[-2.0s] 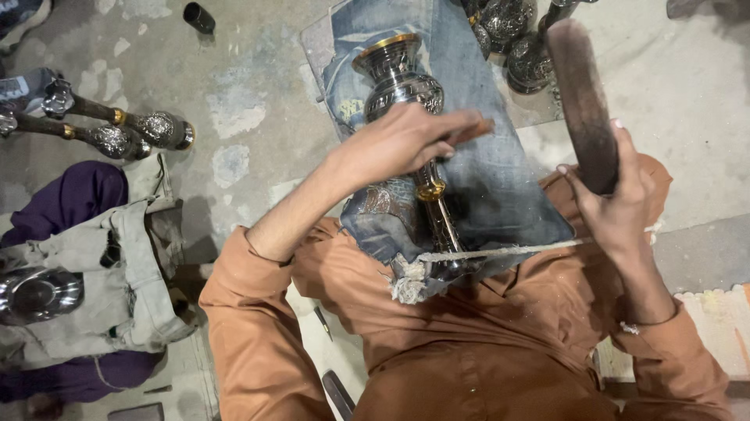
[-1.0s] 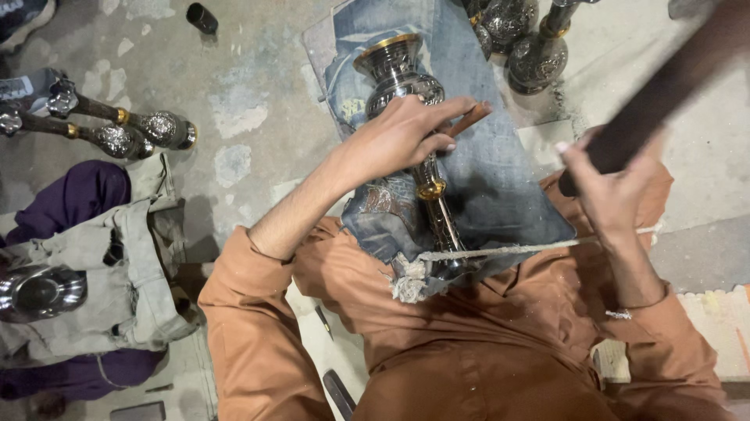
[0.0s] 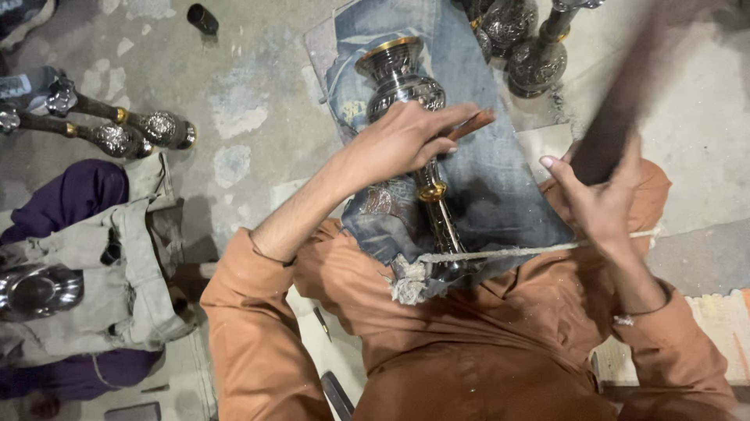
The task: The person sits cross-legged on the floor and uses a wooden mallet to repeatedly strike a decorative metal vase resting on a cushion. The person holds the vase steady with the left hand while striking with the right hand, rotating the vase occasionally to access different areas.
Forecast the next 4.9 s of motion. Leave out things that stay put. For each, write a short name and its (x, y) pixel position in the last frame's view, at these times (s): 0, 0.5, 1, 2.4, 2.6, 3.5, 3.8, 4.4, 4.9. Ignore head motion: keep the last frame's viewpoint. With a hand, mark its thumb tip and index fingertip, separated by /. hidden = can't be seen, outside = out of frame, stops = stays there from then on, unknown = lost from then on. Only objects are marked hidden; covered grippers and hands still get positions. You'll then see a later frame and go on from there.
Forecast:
flat dark wooden mallet: (623, 91) (616, 91) (533, 138) (589, 140) (561, 153) (512, 102) (477, 58) (452, 75) (462, 107)
small brown-handled chisel: (466, 127) (466, 131) (461, 134) (359, 211) (376, 188) (402, 152) stops
left hand: (453, 149)/(475, 104) (451, 148)/(474, 106) (451, 154)/(475, 111) (378, 218)/(355, 191) (394, 195)/(371, 167) (424, 155)/(401, 126) (419, 154)/(403, 139) (423, 157)/(402, 133) (424, 155)/(406, 125)
right hand: (556, 156)/(619, 112) (550, 171)/(599, 130) (571, 177)/(579, 131) (608, 261)/(615, 182) (574, 252)/(570, 186) (636, 124)/(571, 76) (582, 111)/(566, 16) (547, 113)/(510, 30) (583, 103)/(506, 73)

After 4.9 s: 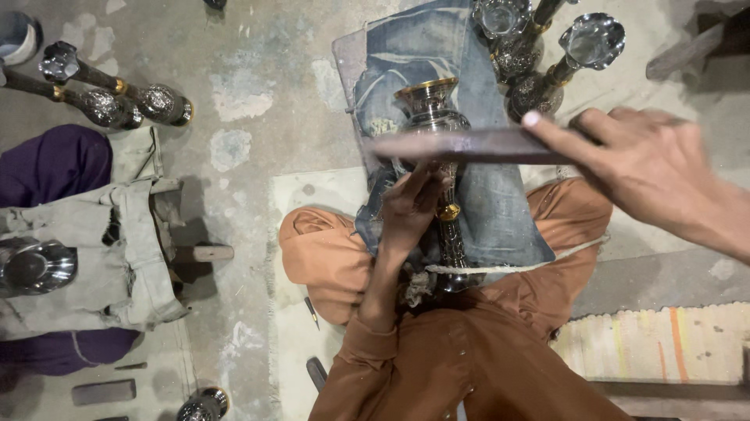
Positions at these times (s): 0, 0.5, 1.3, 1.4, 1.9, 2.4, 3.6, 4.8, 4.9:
flat dark wooden mallet: (486, 146) (483, 143) (460, 126) (448, 128) (449, 124) (496, 131) (468, 130) (482, 138) (484, 132)
left hand: (446, 181)/(435, 154) (445, 181)/(435, 156) (436, 177)/(428, 167) (436, 179)/(420, 161) (440, 182)/(427, 165) (444, 182)/(438, 169) (439, 184)/(431, 159) (436, 184)/(432, 162) (434, 182)/(422, 160)
right hand: (585, 160)/(530, 128) (580, 153)/(531, 131) (555, 141)/(521, 97) (547, 150)/(518, 97) (550, 155)/(514, 98) (591, 137)/(528, 118) (542, 152)/(513, 103) (586, 164)/(533, 127) (589, 160)/(530, 121)

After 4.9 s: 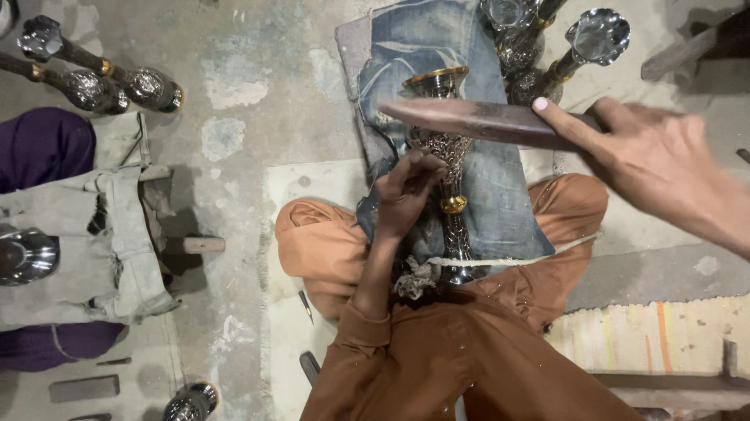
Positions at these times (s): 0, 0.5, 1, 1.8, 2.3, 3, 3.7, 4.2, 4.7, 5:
flat dark wooden mallet: (495, 123) (457, 88) (469, 122) (534, 134) (554, 138) (535, 142) (599, 133) (526, 135) (497, 138) (496, 149)
small brown-handled chisel: (432, 163) (431, 160) (434, 159) (390, 92) (394, 65) (417, 57) (433, 165) (446, 162) (444, 166) (444, 169)
left hand: (441, 172)/(430, 150) (441, 169)/(428, 144) (447, 170)/(436, 145) (406, 105)/(389, 62) (407, 82)/(386, 41) (419, 78)/(408, 35) (443, 175)/(428, 143) (452, 164)/(452, 151) (440, 171)/(438, 159) (433, 175)/(433, 167)
right hand: (598, 153)/(542, 112) (558, 129)/(547, 60) (552, 146)/(526, 80) (535, 213)/(547, 174) (545, 217)/(560, 190) (528, 217)/(539, 195) (566, 215)/(590, 161) (602, 193)/(592, 134) (600, 169)/(606, 111) (598, 166)/(550, 139)

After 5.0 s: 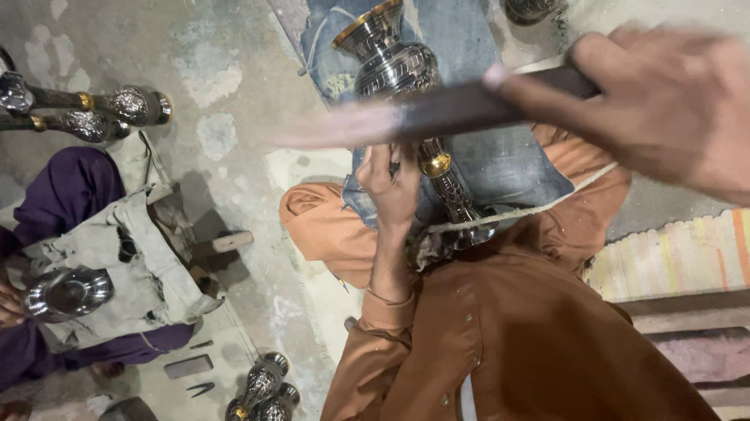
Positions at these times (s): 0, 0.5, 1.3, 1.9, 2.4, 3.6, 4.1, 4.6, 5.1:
flat dark wooden mallet: (451, 110) (439, 102) (435, 103) (470, 73) (409, 120) (449, 68) (414, 103) (380, 91) (415, 96)
small brown-handled chisel: (405, 141) (405, 145) (404, 145) (398, 131) hidden (391, 131) stops
left hand: (403, 144)/(400, 136) (409, 136)/(403, 120) (413, 134)/(401, 116) (411, 136)/(399, 125) (408, 146)/(397, 139) (408, 129)/(389, 125) stops
right hand: (585, 99)/(507, 87) (560, 108)/(521, 63) (550, 115)/(511, 55) (601, 55)/(519, 39) (555, 99)/(498, 66) (566, 43)/(490, 43) (530, 77)/(451, 62) (508, 101)/(449, 39) (526, 87)/(453, 54)

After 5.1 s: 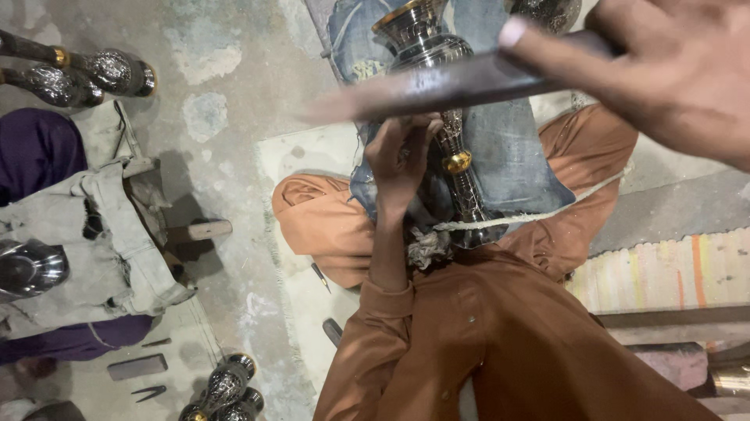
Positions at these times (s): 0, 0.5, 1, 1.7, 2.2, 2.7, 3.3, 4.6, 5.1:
flat dark wooden mallet: (463, 80) (488, 60) (462, 91) (504, 43) (378, 101) (409, 101) (437, 89) (382, 47) (445, 85)
small brown-handled chisel: (421, 123) (420, 117) (418, 123) (415, 130) (413, 133) (411, 136) (411, 131) stops
left hand: (436, 123)/(423, 113) (434, 124)/(415, 105) (434, 125)/(420, 115) (432, 132)/(410, 120) (429, 131)/(412, 118) (432, 129)/(417, 126) (430, 126)/(419, 126) (427, 127)/(413, 115) (425, 128)/(411, 124)
right hand: (576, 83)/(517, 37) (603, 64)/(556, 24) (574, 65)/(534, 38) (584, 33)/outside (563, 79)/(515, 4) (527, 86)/(464, 20) (547, 62)/(473, 38) (510, 57)/(510, 23) (547, 55)/(504, 22)

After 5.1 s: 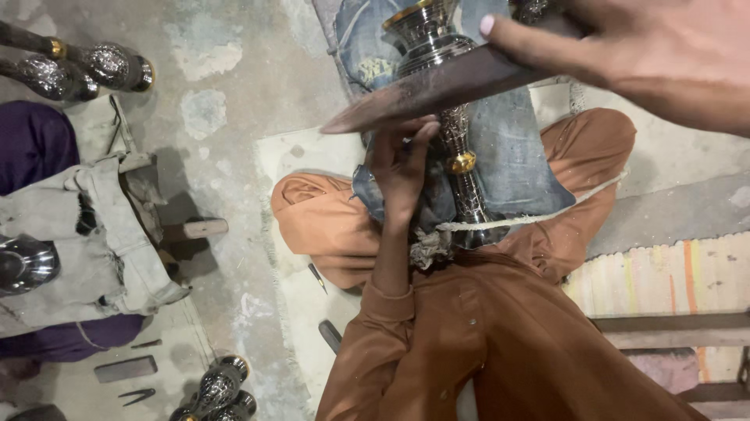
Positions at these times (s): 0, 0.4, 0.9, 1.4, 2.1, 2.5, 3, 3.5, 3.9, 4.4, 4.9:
flat dark wooden mallet: (457, 82) (441, 80) (422, 78) (445, 82) (469, 81) (484, 59) (458, 72) (481, 66) (500, 61) (449, 127) (416, 112)
left hand: (432, 127)/(418, 122) (440, 134)/(417, 104) (439, 134)/(426, 123) (439, 131)/(422, 111) (441, 134)/(432, 118) (440, 131)/(428, 119) (438, 132)/(427, 125) (436, 134)/(421, 132) (440, 135)/(426, 137) stops

